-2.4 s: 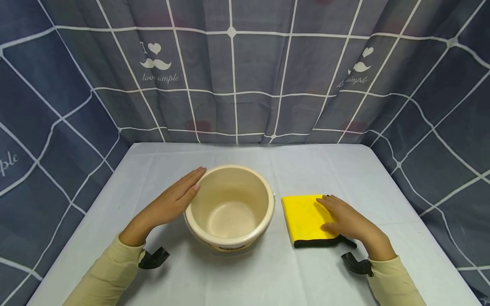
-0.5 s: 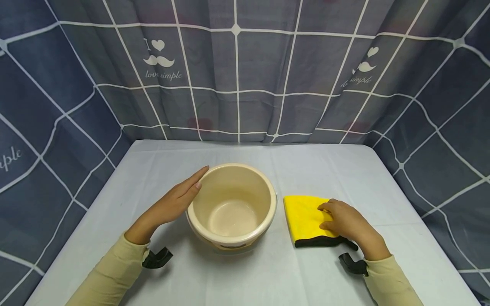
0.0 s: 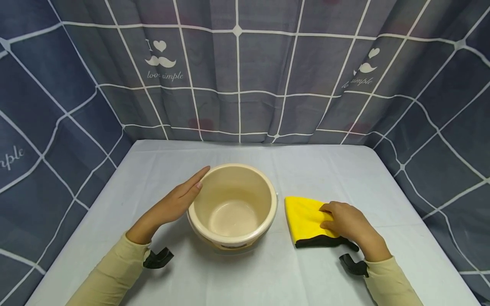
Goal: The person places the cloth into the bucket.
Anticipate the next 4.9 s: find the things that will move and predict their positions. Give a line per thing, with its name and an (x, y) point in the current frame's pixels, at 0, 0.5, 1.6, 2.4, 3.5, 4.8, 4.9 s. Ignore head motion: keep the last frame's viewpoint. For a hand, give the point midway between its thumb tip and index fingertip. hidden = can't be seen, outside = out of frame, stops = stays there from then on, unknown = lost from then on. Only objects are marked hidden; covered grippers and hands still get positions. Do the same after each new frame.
yellow cloth with black trim: (314, 222) (311, 221) (307, 202) (307, 196) (308, 190) (307, 184) (307, 183)
right hand: (322, 221) (320, 217) (319, 198) (321, 193) (323, 190) (322, 184) (323, 183)

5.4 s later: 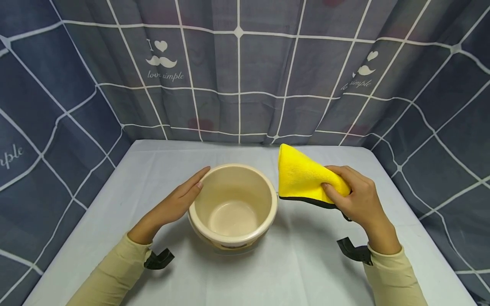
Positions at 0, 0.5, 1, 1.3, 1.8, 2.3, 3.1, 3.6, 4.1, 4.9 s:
yellow cloth with black trim: (309, 178) (309, 175) (305, 173) (301, 173) (296, 173) (289, 173) (277, 174) (271, 175) (265, 176) (256, 180)
right hand: (325, 179) (327, 174) (323, 173) (319, 173) (314, 172) (308, 171) (295, 171) (289, 172) (283, 172) (273, 175)

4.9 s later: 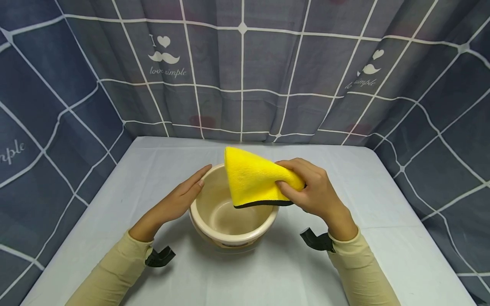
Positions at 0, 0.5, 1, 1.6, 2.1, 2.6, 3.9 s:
yellow cloth with black trim: (259, 179) (254, 181) (250, 184) (242, 187) (237, 191) (237, 192) (237, 198)
right hand: (277, 175) (273, 177) (267, 178) (258, 180) (253, 182) (252, 182) (248, 185)

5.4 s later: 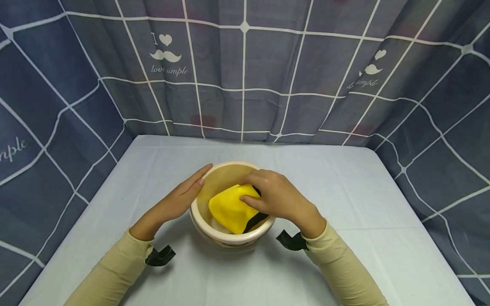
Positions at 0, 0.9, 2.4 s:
right hand: (238, 194) (235, 199) (247, 186)

